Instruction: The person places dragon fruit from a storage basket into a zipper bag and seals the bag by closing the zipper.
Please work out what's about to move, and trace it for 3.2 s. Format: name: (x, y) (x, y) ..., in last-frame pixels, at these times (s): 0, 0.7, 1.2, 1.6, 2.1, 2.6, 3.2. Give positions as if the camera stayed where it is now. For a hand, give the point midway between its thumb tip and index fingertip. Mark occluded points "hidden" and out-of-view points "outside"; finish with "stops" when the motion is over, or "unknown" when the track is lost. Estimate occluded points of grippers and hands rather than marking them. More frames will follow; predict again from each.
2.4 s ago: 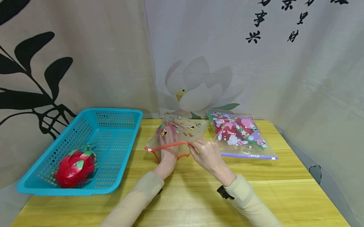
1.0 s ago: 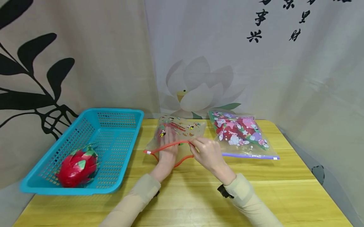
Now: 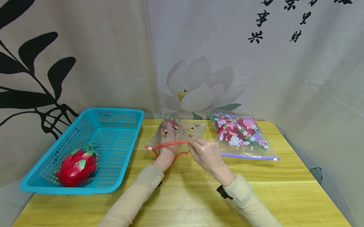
left hand: (174, 132) (173, 138) (173, 137) (173, 134) (174, 136) (172, 137) (168, 149)

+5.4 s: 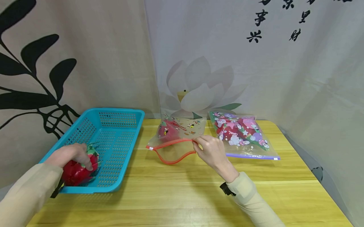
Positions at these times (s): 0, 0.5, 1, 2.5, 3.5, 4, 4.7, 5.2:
red dragon fruit: hidden hidden (83, 164) (122, 154) (159, 170) (163, 168) (171, 162) (175, 162)

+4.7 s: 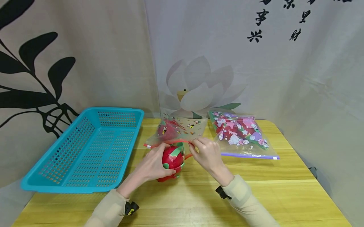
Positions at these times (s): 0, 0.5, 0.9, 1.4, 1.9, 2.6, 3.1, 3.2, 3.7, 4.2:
red dragon fruit: (172, 161) (176, 161) (178, 159) (179, 160) (181, 160) (182, 155) (185, 152) (185, 152) (188, 149) (189, 144)
left hand: (170, 158) (173, 155) (176, 159) (177, 163) (178, 163) (179, 156) (180, 154) (180, 153) (184, 152) (185, 150)
right hand: (187, 143) (186, 143) (188, 144) (190, 145) (193, 145) (192, 145) (191, 144) (191, 144) (195, 145) (196, 147)

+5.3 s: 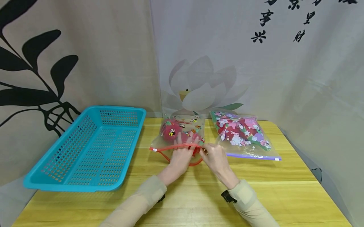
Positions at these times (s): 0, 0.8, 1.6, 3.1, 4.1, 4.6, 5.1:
red dragon fruit: (191, 143) hidden (193, 139) (193, 137) (193, 135) stops

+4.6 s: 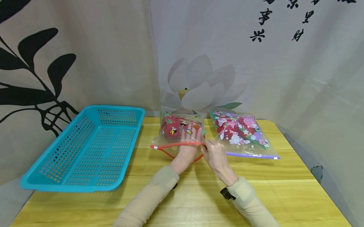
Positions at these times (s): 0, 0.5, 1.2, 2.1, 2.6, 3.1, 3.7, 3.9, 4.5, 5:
left hand: (196, 135) (194, 138) (177, 151) (150, 146) (150, 146) (150, 151) (147, 152) stops
right hand: (200, 146) (199, 148) (198, 148) (200, 151) (204, 152) (206, 148) (184, 150) (164, 149) (154, 151) (160, 150)

